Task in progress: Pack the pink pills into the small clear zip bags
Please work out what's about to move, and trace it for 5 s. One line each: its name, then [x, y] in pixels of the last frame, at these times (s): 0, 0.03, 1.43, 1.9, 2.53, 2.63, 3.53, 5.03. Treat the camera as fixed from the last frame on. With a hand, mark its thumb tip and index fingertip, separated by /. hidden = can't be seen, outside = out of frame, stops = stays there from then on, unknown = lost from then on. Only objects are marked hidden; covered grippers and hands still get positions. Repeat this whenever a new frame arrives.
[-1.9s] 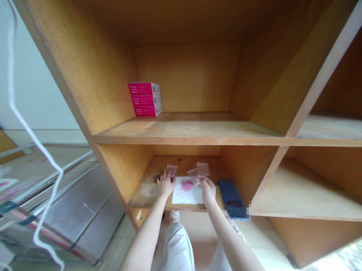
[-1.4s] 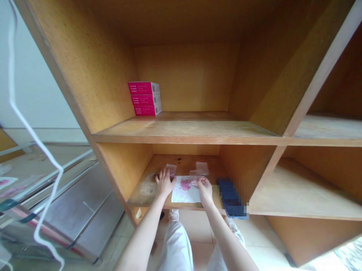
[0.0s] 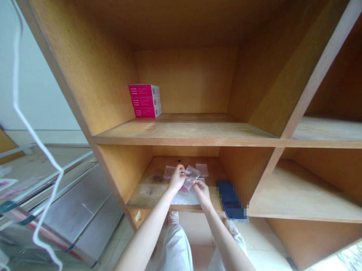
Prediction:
small clear zip bag: [191, 175] [191, 175] [192, 179] [193, 180] [192, 180] [192, 180] hidden [184, 182]
left hand: [184, 177]/[186, 171] [183, 177]/[186, 172] [192, 182]/[191, 185] [192, 182]/[191, 184] [190, 182]/[191, 180] [190, 182]/[190, 182] [195, 184]/[196, 188] [187, 187]/[187, 176]

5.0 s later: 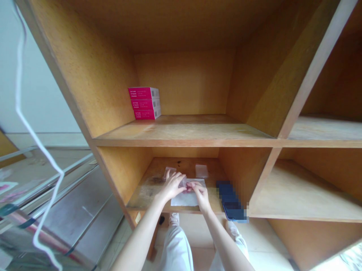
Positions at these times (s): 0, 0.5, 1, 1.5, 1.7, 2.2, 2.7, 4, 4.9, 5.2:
small clear zip bag: [183, 183] [174, 186] [171, 186] [171, 187] [171, 187] [172, 188] stops
left hand: [186, 188]/[187, 177] [175, 187]/[172, 180] [175, 189]/[170, 181] [175, 189]/[171, 181] [175, 189]/[171, 182] stops
right hand: [194, 185]/[188, 190] [196, 183]/[192, 183] [197, 186]/[194, 183] [196, 186]/[191, 183] [195, 185]/[191, 182] [196, 185]/[191, 186] [193, 181]/[189, 181] [194, 187]/[191, 187] [186, 182]/[185, 183] [178, 182]/[177, 187]

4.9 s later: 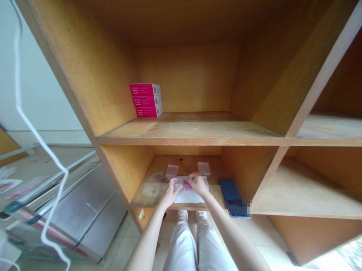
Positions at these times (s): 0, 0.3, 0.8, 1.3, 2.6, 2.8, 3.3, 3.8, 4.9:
right hand: [189, 179]/[188, 180] [181, 179]/[180, 185] [198, 183]/[195, 185] [198, 183]/[195, 184] [191, 179]/[189, 183] [197, 180]/[195, 182] [198, 184]/[196, 186] [196, 185]/[195, 186] [180, 182]/[179, 187]

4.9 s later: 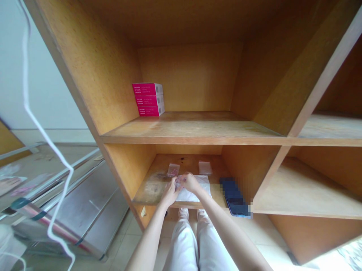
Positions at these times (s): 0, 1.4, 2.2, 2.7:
right hand: [181, 180]/[180, 186] [197, 180]/[193, 180] [181, 180]/[179, 181] [191, 177]/[188, 178]

